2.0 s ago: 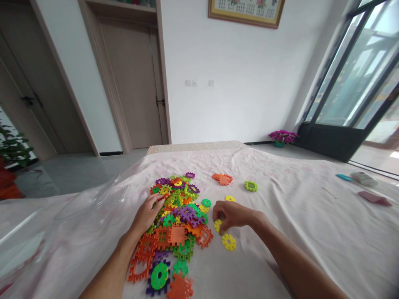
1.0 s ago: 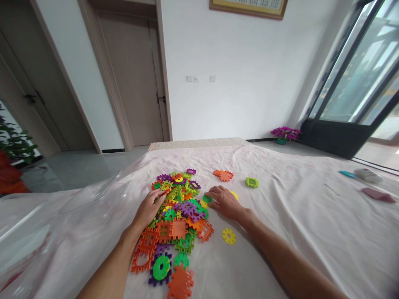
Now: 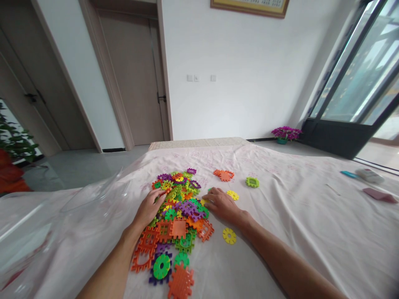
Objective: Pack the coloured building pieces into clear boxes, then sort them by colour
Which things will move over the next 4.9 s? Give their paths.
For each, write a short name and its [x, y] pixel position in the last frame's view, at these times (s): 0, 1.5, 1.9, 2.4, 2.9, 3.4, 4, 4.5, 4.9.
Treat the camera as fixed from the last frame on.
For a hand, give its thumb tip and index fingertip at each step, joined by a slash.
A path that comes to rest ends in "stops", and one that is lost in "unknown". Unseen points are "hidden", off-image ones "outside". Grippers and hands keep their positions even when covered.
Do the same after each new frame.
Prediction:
yellow gear disc: [204, 202] [236, 195] [236, 196] hidden hidden hidden hidden hidden hidden
yellow gear disc: [229, 236] [229, 236] [229, 235] [237, 195] stops
purple square tile: [190, 208] [190, 208] [190, 208] [190, 208] [190, 208] [191, 209] [215, 185] [231, 178] [249, 172]
right hand: [206, 205]/[204, 201] [231, 204]/[229, 200] [229, 245]/[223, 230] [237, 195]/[233, 193] [209, 219]/[200, 204] [199, 214]/[189, 209] [219, 188]/[216, 185] [233, 179]/[231, 176] [251, 172]/[251, 170]

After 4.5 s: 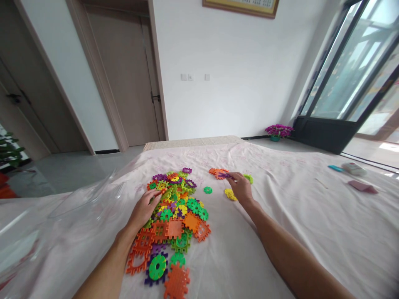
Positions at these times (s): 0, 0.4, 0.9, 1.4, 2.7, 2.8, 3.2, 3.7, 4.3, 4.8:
purple square tile: [225, 175] [243, 169] [239, 169] [239, 169] [239, 169] [239, 169] [239, 169] [239, 169] hidden hidden
lime green square frame: [248, 179] [248, 179] [248, 179] [259, 180] stops
purple square frame: [191, 184] [191, 184] [191, 184] [191, 184] [197, 176] [209, 170] [237, 168] stops
green gear disc: [193, 204] [193, 204] [193, 204] [193, 204] [193, 204] [193, 204] [193, 204] [193, 204] [207, 195] hidden
right hand: [228, 176]/[226, 174] [245, 169]/[245, 167] [241, 177]/[244, 168] [238, 177]/[235, 171] [203, 178]/[200, 177] [214, 172]/[212, 166] [240, 172]/[238, 166] [200, 218]/[193, 197] [203, 201]/[201, 197] [201, 197]/[199, 190]

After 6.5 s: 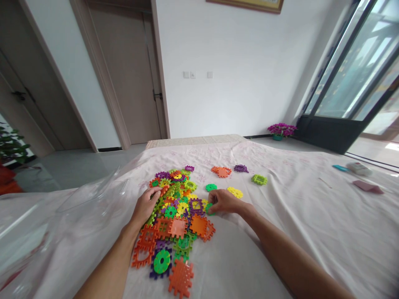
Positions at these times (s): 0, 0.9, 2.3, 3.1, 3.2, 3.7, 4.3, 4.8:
green gear disc: [209, 207] [211, 188] stops
purple window tile: [196, 206] [197, 205] [241, 168] [241, 168] [241, 168] [241, 168] hidden hidden
purple square tile: [198, 214] [198, 214] [198, 214] [198, 214] [199, 201] [212, 180] [241, 167] [241, 168]
right hand: [211, 214]/[213, 206] [201, 205]/[202, 201] [240, 174]/[242, 167] [203, 204]/[199, 197] [202, 205]/[200, 200] [215, 185]/[215, 184] [240, 178]/[238, 171] [227, 180]/[224, 175]

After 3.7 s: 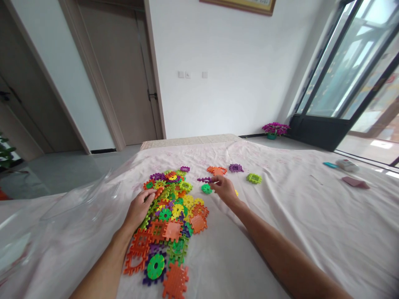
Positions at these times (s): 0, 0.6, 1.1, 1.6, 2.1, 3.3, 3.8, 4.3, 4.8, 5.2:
purple square tile: [206, 180] [236, 167] stops
orange window tile: [200, 214] [200, 214] [200, 214] [200, 211] [206, 189] [215, 173] [215, 173] hidden hidden hidden
orange square tile: [198, 223] [198, 223] [198, 223] [198, 223] [198, 223] [198, 223] [205, 212] [217, 177] stops
right hand: [211, 185]/[211, 184] [235, 177]/[233, 171] [222, 180]/[219, 175] [201, 209]/[199, 201] [207, 189]/[209, 187] [205, 205]/[204, 201] [210, 207]/[210, 202] [225, 185]/[223, 179] [225, 192]/[222, 189] [199, 202]/[196, 193]

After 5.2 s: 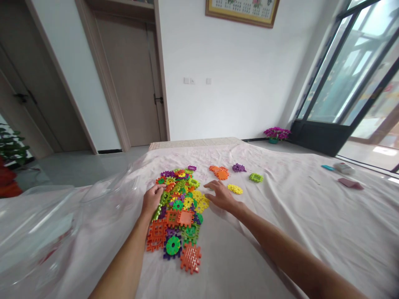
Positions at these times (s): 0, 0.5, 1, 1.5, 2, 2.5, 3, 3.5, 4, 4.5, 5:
pair of yellow gear discs: [202, 203] [202, 206] [204, 204] [230, 189] [233, 188] [235, 187] [235, 187] hidden hidden hidden hidden
yellow gear disc: hidden [197, 195] [197, 195] [197, 195] [197, 195] [197, 195] [207, 187] [230, 181] [239, 177] stops
yellow gear disc: hidden hidden hidden [200, 210] [200, 210] [200, 210] [200, 210] [200, 210] [200, 210] [200, 207] [219, 184]
right hand: [208, 195]/[205, 188] [207, 205]/[206, 201] [209, 208]/[207, 199] [228, 184]/[228, 182] [228, 187]/[225, 184] [200, 198]/[197, 192] [207, 190]/[205, 190] [227, 184]/[226, 181] [216, 190]/[213, 190] [201, 211]/[203, 204] [222, 182]/[220, 183]

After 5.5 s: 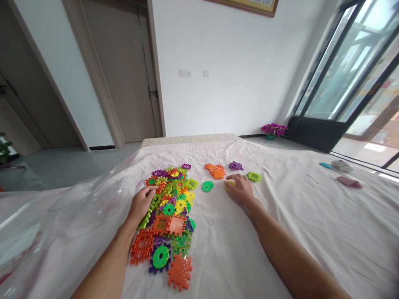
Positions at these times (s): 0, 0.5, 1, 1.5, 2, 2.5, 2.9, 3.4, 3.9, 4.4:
yellow gear disc: [230, 182] [234, 185] [237, 188] [242, 191] [242, 191] [242, 191] [242, 191] [242, 191] [242, 191] hidden
lime green square frame: [191, 184] [191, 184] [191, 184] [191, 184] [195, 177] [248, 169] [250, 173] stops
lime green square tile: hidden hidden hidden hidden hidden [189, 184] [189, 184] [189, 184] [192, 186] [224, 170]
right hand: [227, 183]/[227, 180] [226, 183]/[225, 181] [217, 176]/[215, 174] [196, 187]/[193, 177] [200, 182]/[198, 177] [254, 174]/[249, 167] [239, 171]/[233, 166] [195, 189]/[190, 184] [193, 191]/[190, 183] [226, 169]/[224, 164]

